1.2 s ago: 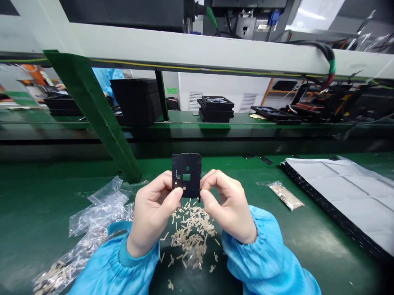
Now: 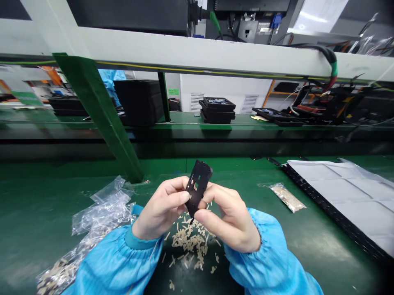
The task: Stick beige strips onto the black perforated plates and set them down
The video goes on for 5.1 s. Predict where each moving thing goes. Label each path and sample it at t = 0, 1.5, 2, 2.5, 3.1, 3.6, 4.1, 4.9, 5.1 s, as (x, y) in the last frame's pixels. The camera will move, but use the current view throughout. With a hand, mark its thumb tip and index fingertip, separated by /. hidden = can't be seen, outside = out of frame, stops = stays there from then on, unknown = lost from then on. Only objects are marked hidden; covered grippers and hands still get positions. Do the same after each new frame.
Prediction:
black perforated plate: (198, 187) (196, 184) (193, 180) (193, 178) (197, 185) (194, 181) (191, 172) (218, 162) (219, 162)
left hand: (193, 193)/(195, 197) (195, 189)/(196, 197) (193, 184)/(190, 194) (193, 186)/(190, 192) (194, 191)/(197, 195) (194, 190)/(193, 195) (188, 180)/(188, 186) (165, 193)/(167, 194) (167, 191)/(164, 192)
right hand: (196, 213)/(204, 221) (196, 204)/(206, 203) (194, 196)/(202, 198) (186, 202)/(195, 191) (202, 203)/(206, 212) (201, 197)/(211, 207) (196, 186)/(204, 192) (218, 165)/(220, 164) (208, 169)/(211, 170)

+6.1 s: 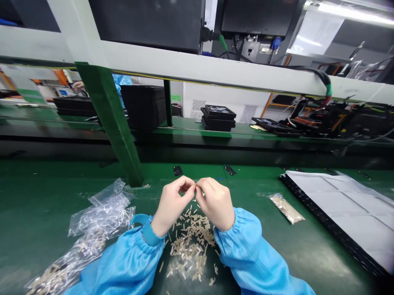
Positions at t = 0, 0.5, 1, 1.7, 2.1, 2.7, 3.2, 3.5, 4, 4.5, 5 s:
small beige adhesive strip: (196, 185) (196, 185) (193, 182) (193, 186) (194, 189) (194, 188) (195, 188) (188, 183) (194, 189) (187, 184) (195, 188)
left hand: (196, 187)/(196, 190) (194, 188)/(194, 192) (189, 186)/(190, 190) (187, 187)/(188, 193) (190, 190)/(191, 196) (190, 189)/(190, 196) (190, 190)/(191, 196) (185, 186)/(185, 191) (189, 191)/(190, 197) (185, 186)/(183, 189) (192, 187)/(190, 190)
right hand: (199, 187)/(195, 190) (198, 187)/(194, 191) (206, 186)/(200, 188) (201, 189)/(196, 192) (197, 190)/(198, 195) (197, 190)/(197, 193) (196, 189)/(197, 193) (200, 187)/(201, 193) (196, 190)/(197, 194) (199, 192)/(198, 198) (202, 183)/(200, 185)

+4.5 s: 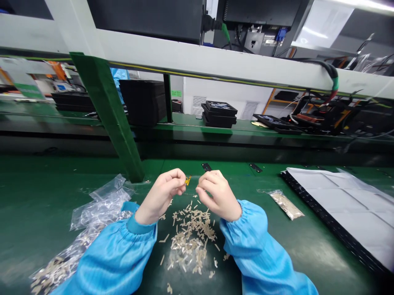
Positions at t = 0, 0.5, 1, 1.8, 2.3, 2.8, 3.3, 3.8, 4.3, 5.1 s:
black perforated plate: (206, 167) (206, 167) (211, 164) (183, 174) (187, 184) (187, 183) (188, 182) (187, 179) (187, 179) (187, 184)
small beige adhesive strip: (188, 180) (196, 184) (197, 184) (200, 185) (201, 189) (199, 191) (200, 191) (200, 191) (200, 197) (196, 207)
left hand: (185, 182)/(183, 185) (192, 183)/(190, 186) (187, 177)/(188, 177) (187, 187)/(190, 192) (190, 193)/(195, 197) (188, 193)/(189, 207) (189, 193)/(192, 205) (188, 191)/(198, 187) (187, 191)/(196, 194) (187, 194)/(187, 206)
right hand: (199, 188)/(199, 194) (202, 179)/(200, 181) (210, 163)/(212, 160) (203, 183)/(204, 188) (204, 187)/(206, 193) (202, 187)/(203, 193) (201, 186)/(203, 192) (201, 186)/(203, 192) (201, 189)/(204, 196) (201, 196)/(198, 206)

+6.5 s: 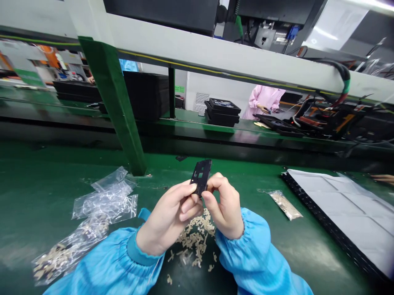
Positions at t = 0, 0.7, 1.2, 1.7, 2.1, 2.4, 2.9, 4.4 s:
black perforated plate: (200, 178) (197, 171) (215, 157) (226, 164) stops
black perforated plate: (182, 157) (182, 157) (182, 157) (191, 155) (196, 154) hidden hidden (147, 170)
left hand: (198, 184)/(189, 202) (194, 181)/(194, 190) (186, 156)/(185, 158) unknown
right hand: (202, 192)/(204, 195) (210, 186)/(208, 201) (213, 163)/(214, 168) (203, 162)/(202, 171) (212, 174)/(204, 183) (222, 212)/(213, 217) (205, 231)/(195, 239) (188, 178)/(191, 180)

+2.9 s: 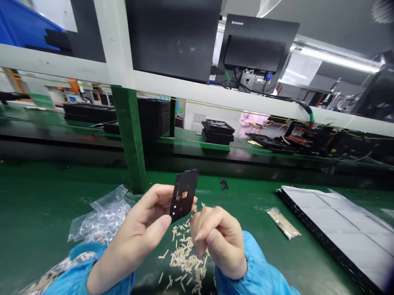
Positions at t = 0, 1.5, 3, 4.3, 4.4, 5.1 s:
black perforated plate: hidden (166, 185) (201, 189) (204, 199) (204, 199) (201, 183)
small beige adhesive strip: hidden (188, 194) (198, 198) (198, 198) (198, 200) (204, 197)
left hand: (175, 210)/(184, 196) (180, 187)/(183, 185) (193, 198)/(195, 204) (196, 198)/(195, 205) (197, 199)/(195, 207) (193, 199)/(196, 195)
right hand: (206, 235)/(199, 240) (188, 195)/(191, 197) (203, 199)/(199, 200) (204, 199)/(199, 200) (205, 199)/(199, 203) (207, 197)/(207, 202)

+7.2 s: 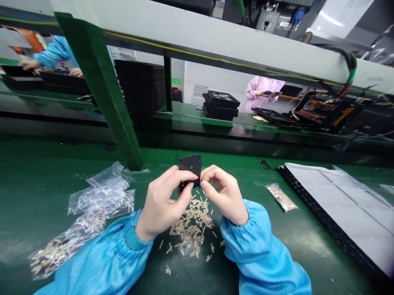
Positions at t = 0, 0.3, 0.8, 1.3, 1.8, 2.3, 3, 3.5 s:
black perforated plate: (190, 170) (189, 171) (191, 172) (193, 173) (194, 175) (198, 178) (194, 177) (192, 180)
small beige adhesive strip: (200, 183) (200, 184) (200, 188) (203, 194) (203, 197) hidden hidden hidden
left hand: (190, 185)/(196, 178) (189, 186)/(195, 180) (190, 182)/(191, 166) (192, 183)/(185, 152) (195, 184)/(186, 153) (199, 187)/(197, 159) (197, 184)/(191, 160) (194, 192)/(180, 165)
right hand: (201, 182)/(205, 187) (201, 183)/(205, 187) (202, 185)/(205, 191) (205, 188)/(208, 194) (205, 186)/(209, 193) (205, 192)/(208, 199) (192, 197)/(201, 192) (206, 193)/(213, 204)

